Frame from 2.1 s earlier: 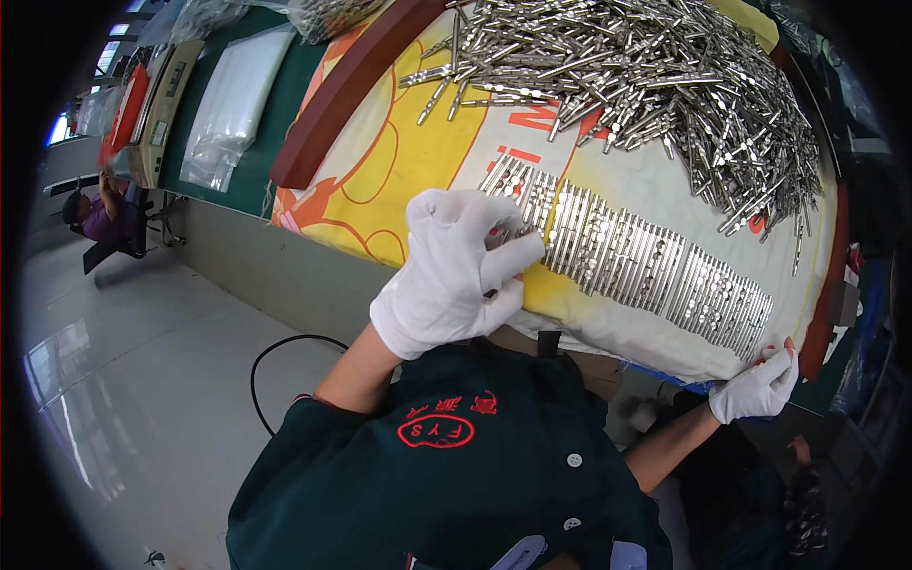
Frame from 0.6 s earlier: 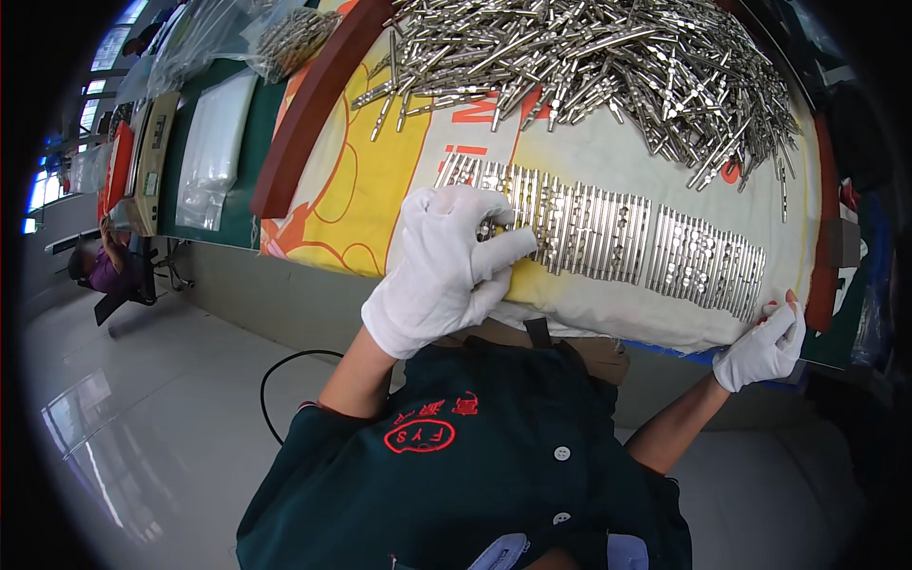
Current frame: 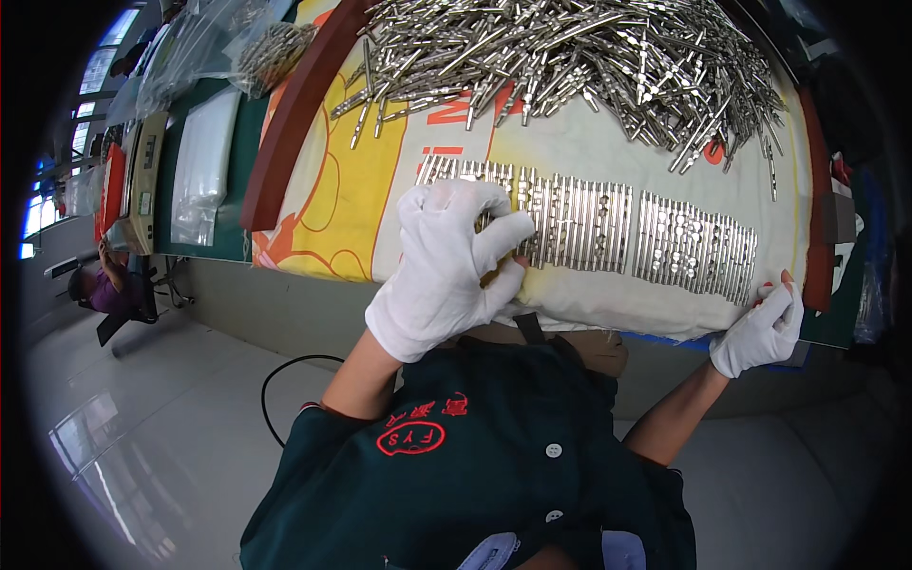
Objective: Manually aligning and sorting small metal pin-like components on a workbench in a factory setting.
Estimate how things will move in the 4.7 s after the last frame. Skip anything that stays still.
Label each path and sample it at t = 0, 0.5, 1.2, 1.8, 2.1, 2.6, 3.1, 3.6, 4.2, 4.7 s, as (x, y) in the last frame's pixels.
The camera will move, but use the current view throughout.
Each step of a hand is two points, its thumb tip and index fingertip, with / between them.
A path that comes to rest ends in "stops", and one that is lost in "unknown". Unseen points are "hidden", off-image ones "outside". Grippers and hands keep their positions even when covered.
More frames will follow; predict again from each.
row of aligned metal pins: (580, 224) (584, 225) (592, 226) (598, 227) (602, 226) (608, 228) (617, 232) (624, 235) stops
left hand: (503, 261)/(519, 232) (521, 283)/(538, 262) (530, 277)/(569, 253) (555, 270)/(583, 247) (560, 273)/(598, 253) (583, 266)/(605, 248) (597, 277)/(634, 261) (616, 275)/(647, 254) (633, 283)/(653, 264) (642, 276)/(672, 259)
right hand: (783, 287)/(781, 273) (782, 286)/(781, 272) (779, 285)/(777, 272) (775, 285)/(775, 273) (776, 284)/(774, 269) (773, 282)/(772, 268) (774, 281)/(773, 266) (770, 280)/(768, 268) (768, 276)/(767, 267) (766, 274)/(764, 267)

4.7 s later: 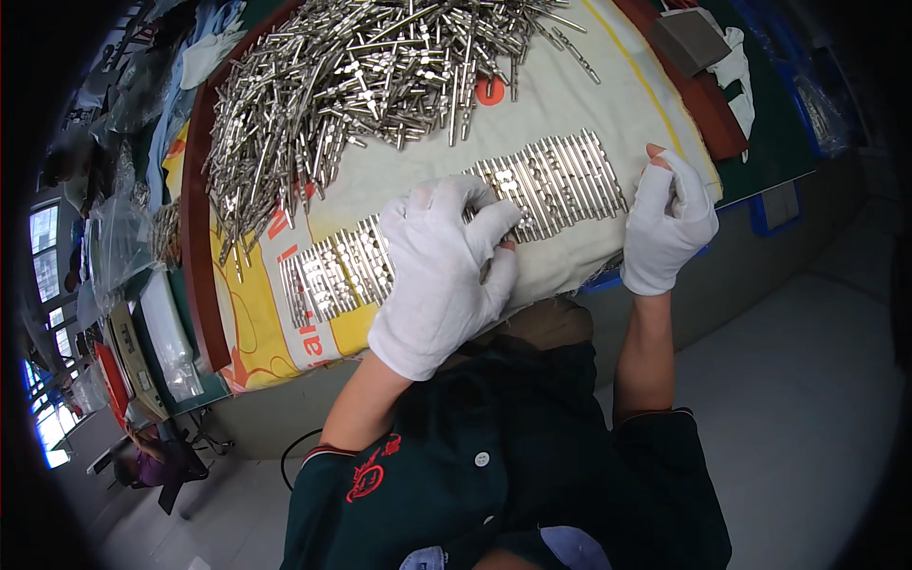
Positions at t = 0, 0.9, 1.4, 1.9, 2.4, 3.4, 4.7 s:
left hand: (496, 250)/(507, 218) (523, 240)/(531, 205) (537, 243)/(545, 208) (557, 228)/(543, 200) (555, 227)/(566, 185) (579, 221)/(576, 189) (276, 347)/(247, 340)
right hand: (647, 158)/(641, 152) (645, 159)/(640, 154) (641, 160)/(638, 154) (639, 158)/(636, 155) (640, 160)/(638, 157) (642, 162)/(638, 157) (634, 206)/(634, 195)

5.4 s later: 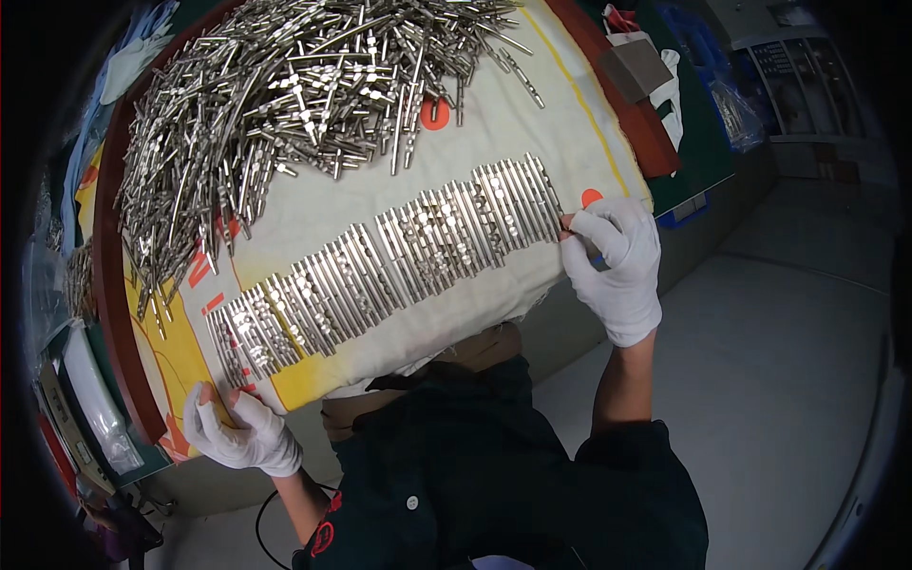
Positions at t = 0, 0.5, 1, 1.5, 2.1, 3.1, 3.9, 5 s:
row of aligned metal pins: (385, 261) (382, 263) (382, 262) (382, 263) (381, 263) (378, 264) (366, 277) (354, 274)
left hand: (219, 396)/(196, 387) (225, 391)/(198, 383) (227, 390)/(200, 382) (225, 391)/(198, 381) (229, 388)/(202, 379) (230, 387)/(203, 377) (232, 395)/(198, 382) (237, 375)/(213, 362)
right hand: (571, 235)/(570, 224) (524, 274)/(515, 230) (524, 271)/(518, 240) (519, 273)/(513, 243) (523, 261)/(519, 240) (526, 256)/(524, 219) (429, 355)/(444, 213) (332, 451)/(268, 354)

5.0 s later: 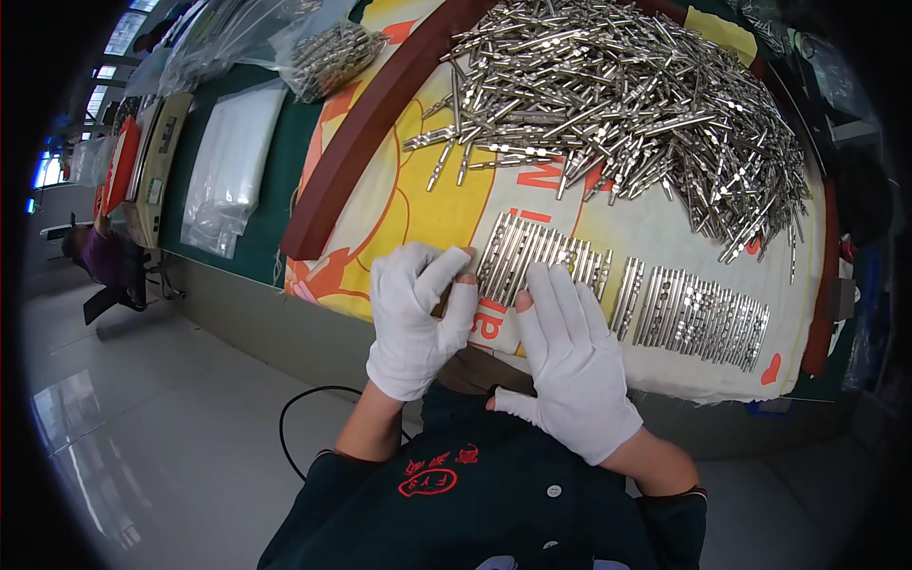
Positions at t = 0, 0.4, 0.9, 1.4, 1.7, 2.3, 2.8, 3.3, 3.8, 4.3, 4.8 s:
left hand: (459, 283)/(460, 256) (443, 277)/(452, 249) (434, 275)/(449, 245) (432, 274)/(449, 244) (433, 272)/(448, 242) (432, 273)/(450, 244) (419, 268)/(440, 240) (415, 266)/(437, 239) (409, 263)/(428, 237) (403, 263)/(425, 236) (400, 263)/(420, 237)
right hand: (489, 408)/(520, 294) (469, 400)/(484, 292) (554, 397)/(608, 301) (551, 403)/(610, 309) (531, 403)/(591, 303) (557, 391)/(630, 307) (625, 374)/(709, 315) (648, 378)/(729, 315) (663, 374)/(741, 323) (694, 378)/(771, 336) (662, 378)/(736, 328)

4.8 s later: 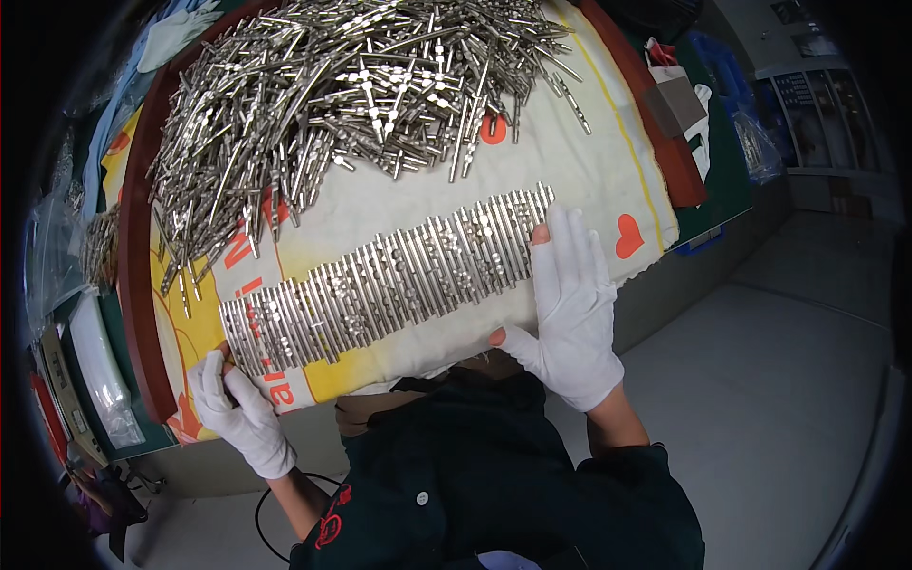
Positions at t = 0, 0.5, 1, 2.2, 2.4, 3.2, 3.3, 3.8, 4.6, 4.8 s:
row of aligned metal pins: (392, 281) (395, 280) (393, 278) (406, 275) (406, 277) (409, 273) (413, 272) stops
left hand: (220, 374)/(214, 348) (222, 371)/(214, 346) (223, 370)/(213, 345) (222, 369)/(212, 344) (223, 369)/(212, 345) (228, 368)/(219, 346) (232, 365)/(222, 344) (243, 364)/(230, 343) stops
right hand: (485, 329)/(547, 222) (535, 288)/(535, 259) (510, 310)/(519, 245) (436, 382)/(433, 292) (455, 363)/(466, 267) (395, 416)/(370, 322) (391, 413)/(366, 320) (386, 415)/(348, 334) (363, 424)/(312, 342) (313, 434)/(262, 367)

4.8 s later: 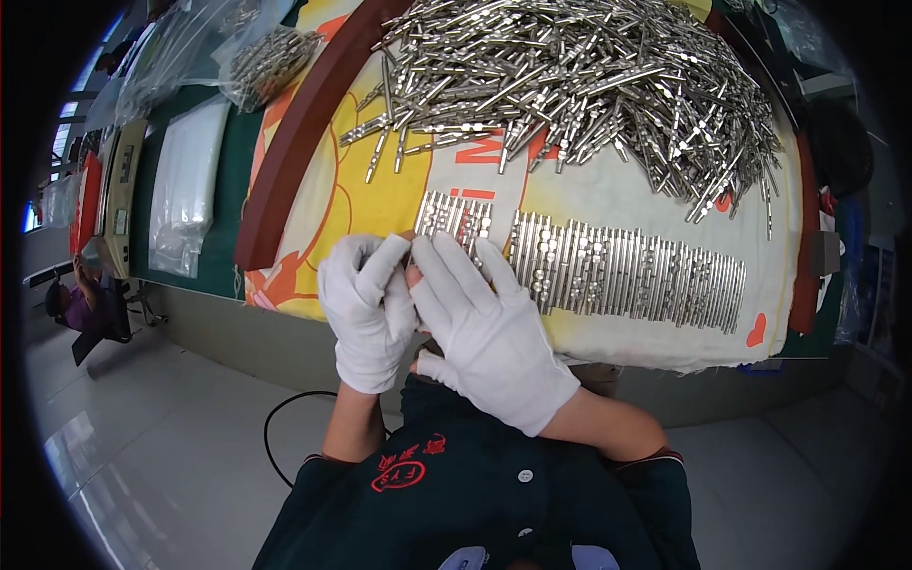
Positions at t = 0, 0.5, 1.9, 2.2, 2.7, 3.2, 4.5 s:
left hand: (393, 266)/(402, 240) (389, 268)/(412, 240) (397, 280)/(430, 248) (406, 290)/(432, 254) (388, 276)/(407, 243) (367, 261)/(390, 231) (361, 262)/(383, 233)
right hand: (422, 368)/(417, 278) (679, 348)/(704, 319) (628, 288)/(627, 252) (570, 290)/(556, 259) (760, 317)/(769, 304) (714, 335)/(729, 335) (718, 333)/(729, 332)

